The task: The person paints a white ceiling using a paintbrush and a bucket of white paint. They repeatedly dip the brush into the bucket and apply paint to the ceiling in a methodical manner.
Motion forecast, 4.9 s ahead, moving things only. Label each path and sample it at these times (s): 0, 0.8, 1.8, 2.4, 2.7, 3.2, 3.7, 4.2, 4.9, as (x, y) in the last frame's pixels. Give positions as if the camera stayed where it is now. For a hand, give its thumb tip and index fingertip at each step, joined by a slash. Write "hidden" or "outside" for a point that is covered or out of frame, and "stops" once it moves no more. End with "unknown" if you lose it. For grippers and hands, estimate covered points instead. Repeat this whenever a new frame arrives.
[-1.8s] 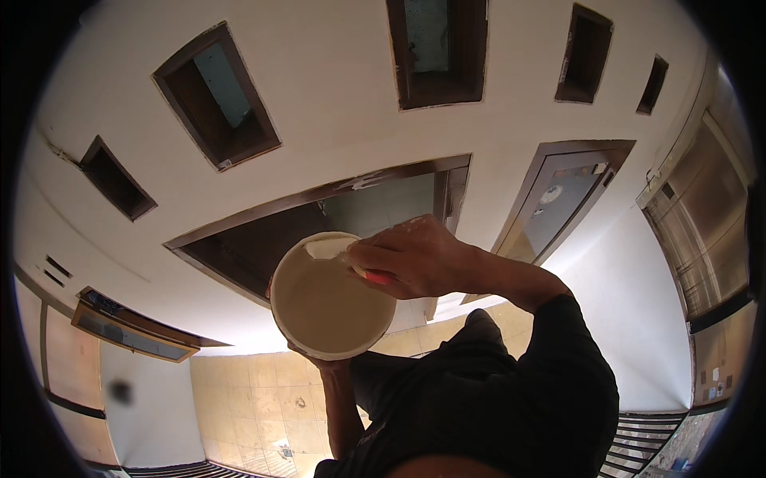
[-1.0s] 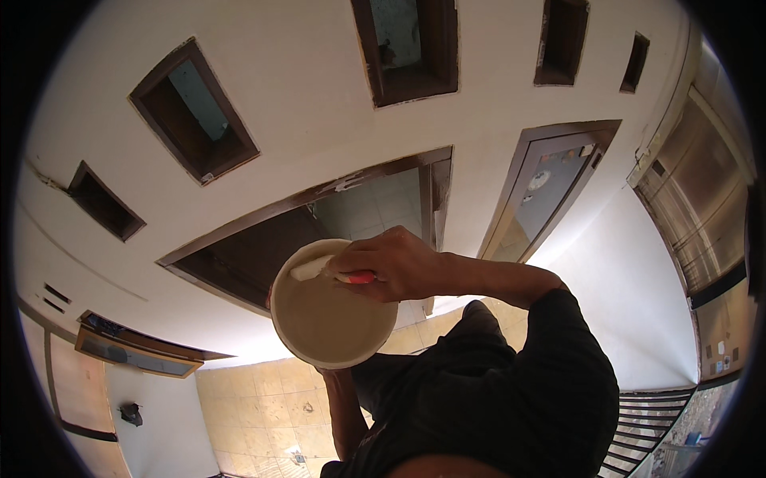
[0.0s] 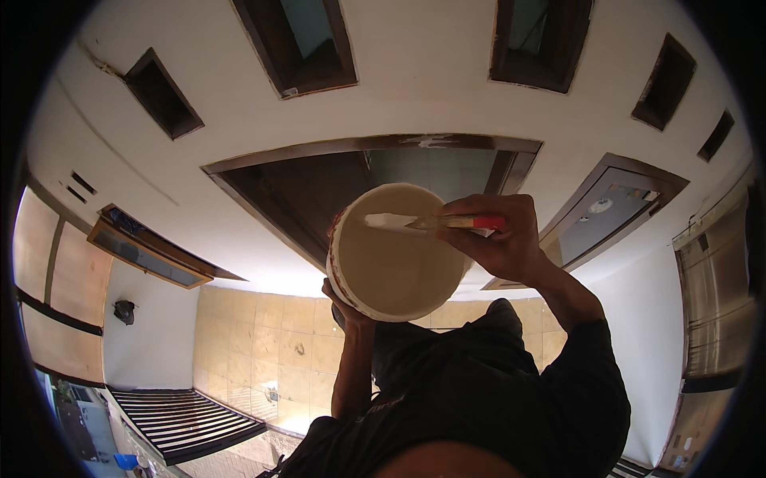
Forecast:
paintbrush with red-tipped handle: (431, 222) (408, 129) (516, 129) (565, 134) (564, 138) (377, 140) (597, 151) (437, 230) (404, 239)
right hand: (442, 237)/(441, 216) (418, 138)/(421, 128) (516, 133)/(530, 128) (569, 142)/(572, 139) (563, 146)/(573, 144) (385, 151)/(398, 137) (602, 160)/(603, 158) (451, 229)/(450, 209) (397, 241)/(402, 223)

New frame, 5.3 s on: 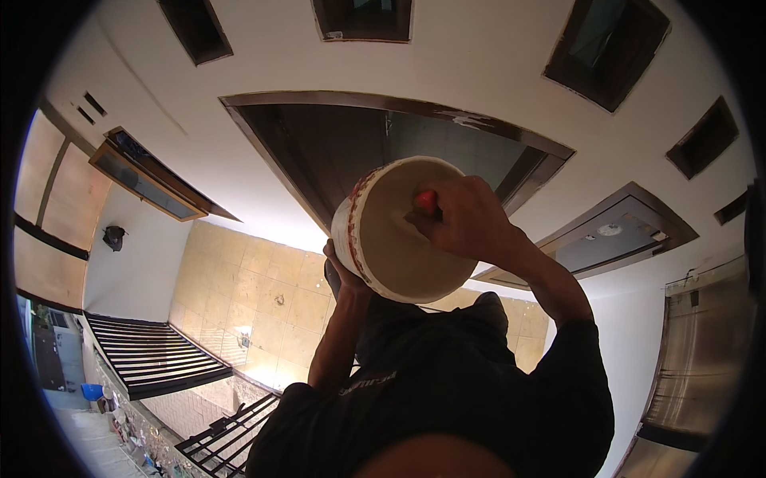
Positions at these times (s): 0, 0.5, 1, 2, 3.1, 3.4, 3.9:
white paint bucket: (405, 229) (403, 235) (398, 209) (392, 212) (409, 213) hidden hidden
paintbrush with red-tipped handle: (423, 213) (424, 215) (439, 199) (429, 229) (441, 242) (460, 191) (486, 128)
right hand: (416, 220)/(423, 204) (412, 223)/(421, 204) (442, 214)/(446, 193) (438, 235)/(443, 216) (454, 247)/(456, 227) (466, 208)/(473, 186) (499, 140)/(502, 129)

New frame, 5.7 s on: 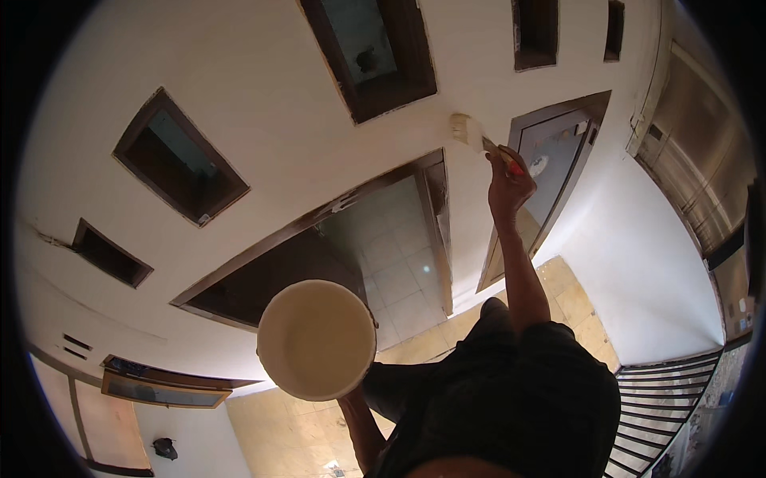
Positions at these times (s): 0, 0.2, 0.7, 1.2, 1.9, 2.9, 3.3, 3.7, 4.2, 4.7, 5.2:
white paint bucket: (316, 341) (319, 344) (334, 348) (364, 356) (370, 340) (388, 323) (383, 334) (402, 319) (448, 299) (470, 288) (495, 266)
paintbrush with red-tipped handle: (487, 145) (465, 149) (344, 225) (392, 246) (395, 270) (364, 268) (364, 268) (381, 231) (422, 220) (448, 218) (469, 205)
left hand: (297, 363)/(312, 328) (298, 366)/(313, 331) (306, 368)/(321, 332) (319, 367)/(334, 330) (331, 332)/(354, 303) (355, 344)/(381, 314) unknown
right hand: (492, 153)/(499, 147) (461, 160)/(469, 150) (357, 231)/(358, 216) (426, 229)/(412, 233) (409, 289)/(405, 289) (384, 314)/(389, 303) (383, 314)/(397, 301) (399, 285)/(416, 269) (441, 268)/(458, 258) (465, 261)/(482, 253) (490, 250)/(505, 243)

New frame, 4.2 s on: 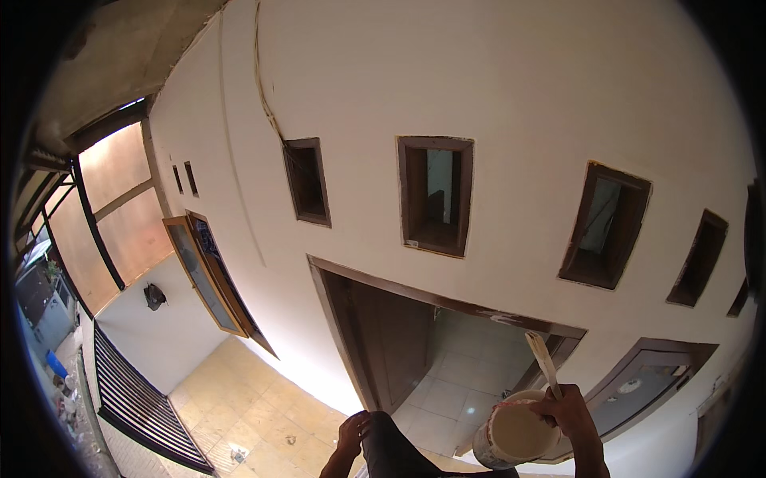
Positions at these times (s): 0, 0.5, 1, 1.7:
white paint bucket: (517, 430) (535, 434) (561, 431) (546, 427)
paintbrush with red-tipped handle: (548, 368) (562, 379) (578, 380) (560, 411)
left hand: (361, 418)/(367, 413) (415, 445)/(411, 432) outside outside/(428, 477)
right hand: (532, 407)/(547, 409) (548, 414)/(561, 417) (568, 418)/(578, 421) (561, 433)/(570, 432)

